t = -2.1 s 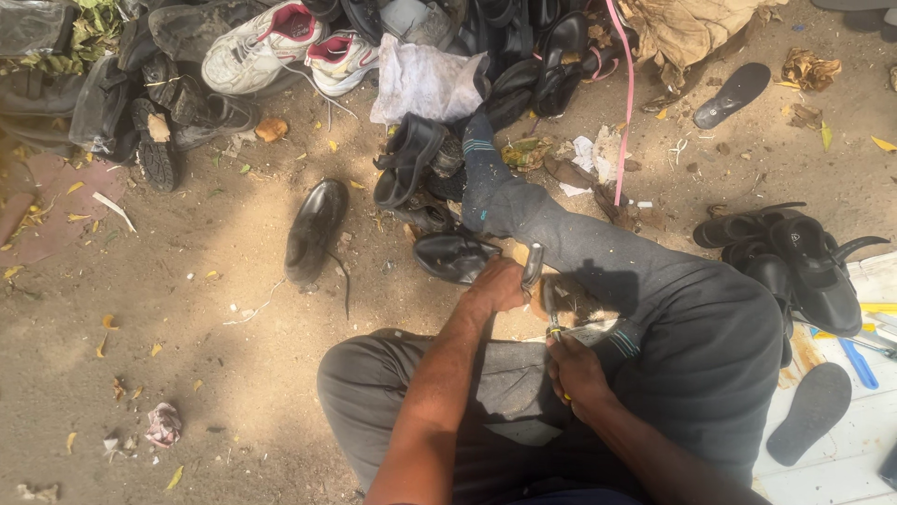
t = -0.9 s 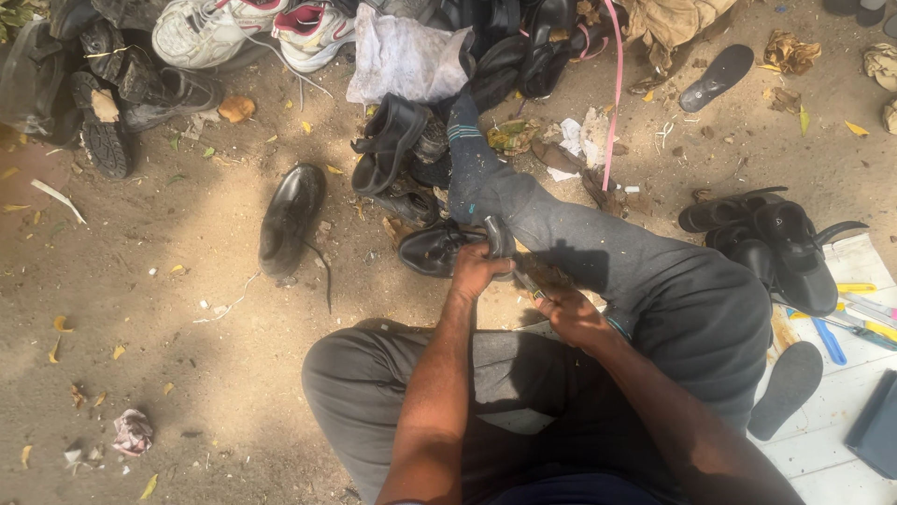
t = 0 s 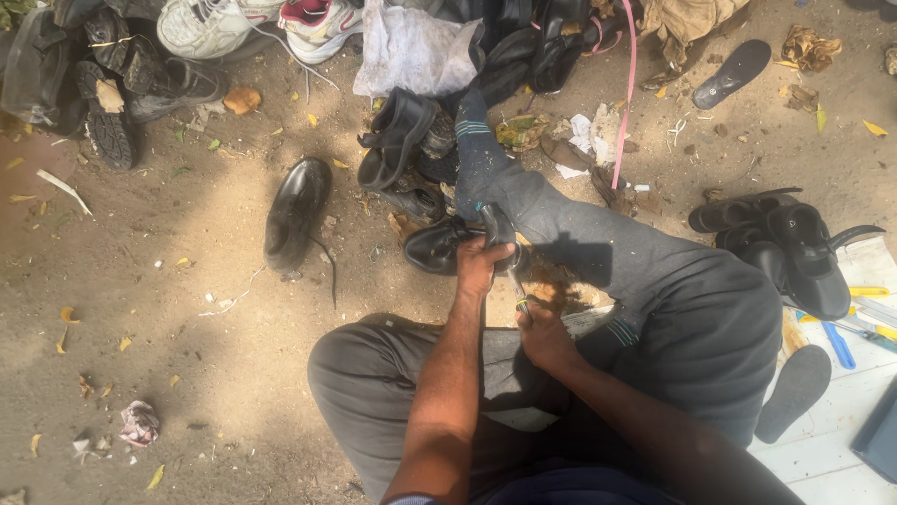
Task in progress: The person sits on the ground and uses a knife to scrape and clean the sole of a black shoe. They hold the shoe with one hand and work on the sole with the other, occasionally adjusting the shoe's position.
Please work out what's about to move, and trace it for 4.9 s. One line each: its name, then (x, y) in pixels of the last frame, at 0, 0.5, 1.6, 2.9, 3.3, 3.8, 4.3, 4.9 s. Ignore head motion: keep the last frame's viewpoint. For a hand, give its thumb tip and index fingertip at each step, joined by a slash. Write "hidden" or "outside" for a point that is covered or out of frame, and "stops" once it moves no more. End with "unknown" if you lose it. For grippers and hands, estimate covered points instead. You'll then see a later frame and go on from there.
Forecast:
knife with yellow handle: (520, 297) (513, 296) (501, 284) (486, 330) (493, 329) (491, 329) (489, 284) (504, 322)
black leather shoe: (453, 245) (460, 246) (445, 271) (449, 255) (464, 258) (465, 266) (472, 244) (469, 256)
left hand: (510, 250)/(509, 244) (502, 238)/(500, 236) (467, 239)/(466, 237) (441, 225)/(437, 224) (486, 288)/(456, 295) (467, 275)/(464, 256) (469, 229)/(462, 224) (469, 230)/(465, 227)
right hand: (519, 315)/(522, 313) (507, 309)/(514, 304) (503, 297)/(509, 279) (498, 351)/(503, 351) (498, 344)/(502, 337) (499, 347)/(503, 345) (493, 295)/(497, 288) (511, 336)/(512, 334)

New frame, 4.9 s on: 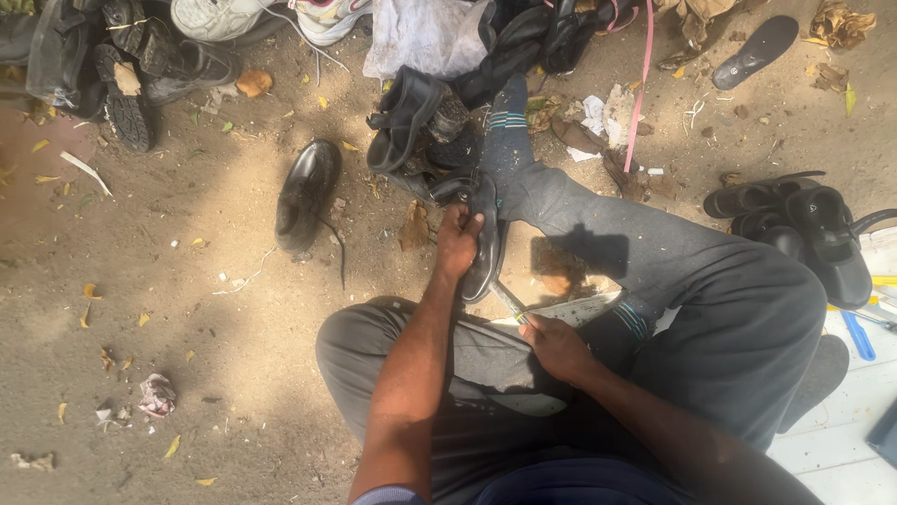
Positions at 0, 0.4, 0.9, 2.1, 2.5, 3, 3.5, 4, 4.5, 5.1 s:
knife with yellow handle: (514, 309) (503, 325) (484, 330) (500, 252) (477, 212) (477, 231) (474, 279) (505, 323) (503, 269) (547, 251)
black leather shoe: (481, 241) (477, 241) (468, 243) (463, 245) (467, 242) (466, 245) (455, 253) (431, 287) (454, 239) (468, 243)
left hand: (481, 214)/(477, 212) (474, 214)/(469, 212) (456, 207)/(454, 205) (444, 210)/(433, 183) (473, 210)/(459, 217) (464, 219)/(450, 225) (439, 216)/(420, 207) (364, 276)/(371, 291) (459, 228)/(444, 222) (434, 267)/(440, 243)
right hand: (521, 322)/(523, 320) (504, 346)/(507, 342) (483, 350)/(477, 355) (502, 265)/(508, 241) (487, 225)/(487, 206) (485, 250)/(484, 236) (490, 294)/(485, 274) (531, 334)/(516, 317) (518, 290)/(515, 270) (537, 290)/(542, 268)

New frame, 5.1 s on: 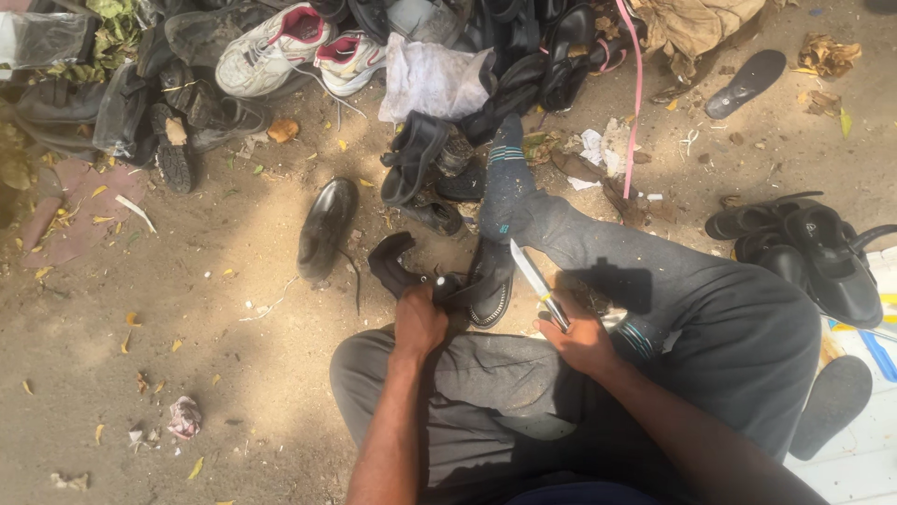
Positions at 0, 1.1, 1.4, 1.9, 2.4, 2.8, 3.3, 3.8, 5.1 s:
knife with yellow handle: (541, 289) (558, 262) (553, 276) (535, 267) (533, 273) (542, 263) (516, 294) (474, 279) (476, 289)
black leather shoe: (465, 283) (482, 291) (476, 283) hidden hidden hidden hidden hidden hidden
black lace-up leather shoe: (327, 229) (327, 229) (327, 229) (327, 229) (333, 251) (469, 276) (468, 262) (469, 260) (463, 263)
left hand: (433, 308)/(439, 285) (459, 308)/(463, 307) (452, 292)/(459, 291) (226, 255)/(220, 259) (348, 282)/(324, 284) (449, 304)/(443, 299) (462, 288)/(455, 284) (468, 286)/(459, 282) (453, 277)/(453, 271)
right hand: (533, 327)/(538, 306) (555, 282)/(553, 281) (545, 302)/(550, 303) (537, 294)/(535, 294) (532, 297)/(540, 287) (543, 294)/(542, 299) (531, 313)/(536, 306) (484, 296)/(491, 288) (488, 311)/(494, 300)

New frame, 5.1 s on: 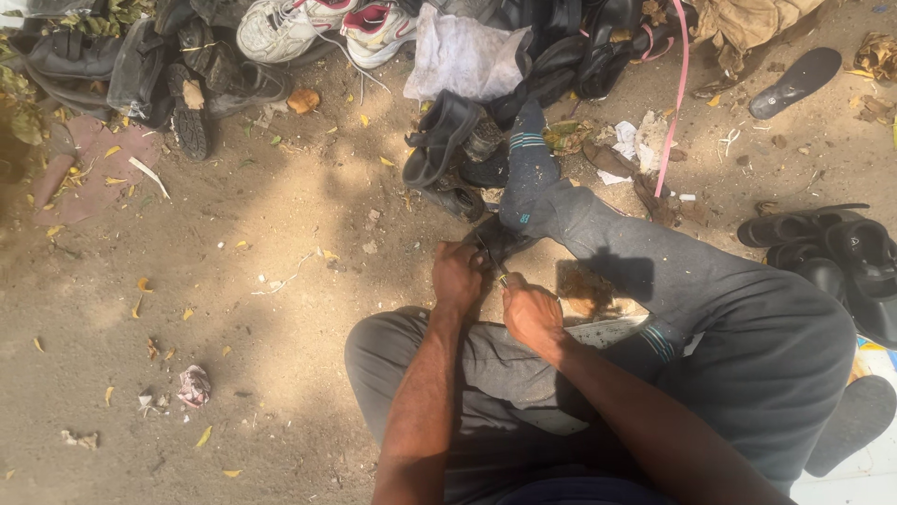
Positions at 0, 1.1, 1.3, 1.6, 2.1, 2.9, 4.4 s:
knife with yellow handle: (499, 272) (499, 274) (491, 305) (489, 316) (503, 301) (498, 314) (564, 325)
black lace-up leather shoe: (489, 245) (493, 249) (494, 252) (495, 253) (498, 249) (514, 252) (549, 263)
left hand: (476, 258)/(477, 252) (485, 263)/(480, 256) (484, 262)/(481, 257) (480, 258)/(478, 254) (491, 263)/(488, 259) (501, 265)/(502, 256) (576, 287)/(574, 278)
right hand: (509, 296)/(517, 285) (501, 292)/(497, 295) (487, 315)/(486, 314) (485, 332)/(482, 331) (502, 317)/(496, 318) (494, 328)/(487, 332) (561, 334)/(558, 349)

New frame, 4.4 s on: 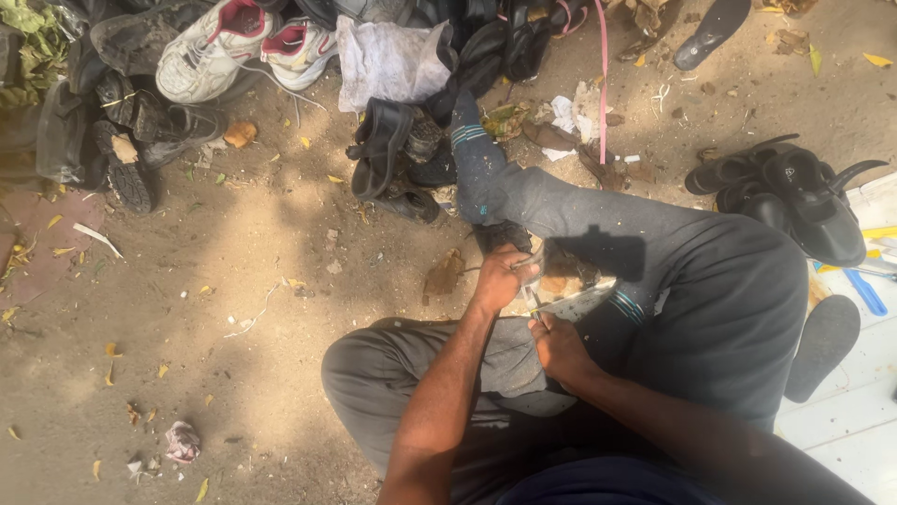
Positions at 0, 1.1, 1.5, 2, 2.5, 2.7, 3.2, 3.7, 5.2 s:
knife with yellow handle: (534, 307) (509, 312) (516, 312) (543, 301) (509, 246) (502, 249) (500, 269) (497, 299) (500, 278)
black lace-up leather shoe: (509, 250) (518, 253) (513, 261) (501, 254) (444, 263) (441, 265) (446, 263) (448, 259) (475, 262)
left hand: (538, 268)/(536, 260) (524, 237)/(524, 233) (505, 284)/(521, 271) (515, 291)/(516, 289) (489, 236)/(481, 225) (482, 236)/(478, 231) (468, 235)/(462, 231) (455, 234)/(449, 231) (482, 240)/(483, 246)
right hand: (532, 317)/(533, 332) (501, 323)/(498, 331) (509, 324)/(506, 323) (545, 306)/(550, 303) (516, 256)/(517, 252) (510, 261)/(512, 256) (507, 289)/(520, 293) (508, 322)/(515, 307) (514, 298)/(518, 286)

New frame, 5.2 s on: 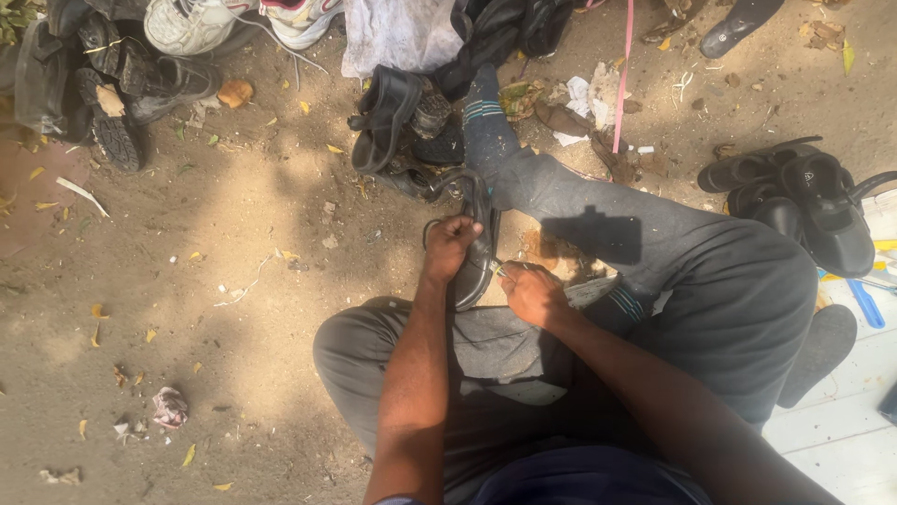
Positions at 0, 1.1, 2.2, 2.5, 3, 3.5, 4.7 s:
knife with yellow handle: (496, 268) (491, 320) (525, 279) (531, 302) (523, 296) (501, 283) (490, 250)
black lace-up leather shoe: (472, 250) (477, 246) (482, 226) (489, 231) (500, 241) (484, 245) (457, 255)
left hand: (480, 228)/(482, 234) (468, 215)/(470, 219) (514, 240)/(483, 238) (509, 241)/(492, 248) (491, 234)/(488, 240) (463, 246)/(469, 249) (460, 230)/(456, 233)
right hand: (509, 290)/(514, 276) (498, 337)/(502, 322) (525, 297)/(536, 295) (533, 323)/(538, 313) (521, 313)/(528, 307) (498, 311)/(508, 308) (504, 259)/(507, 247)

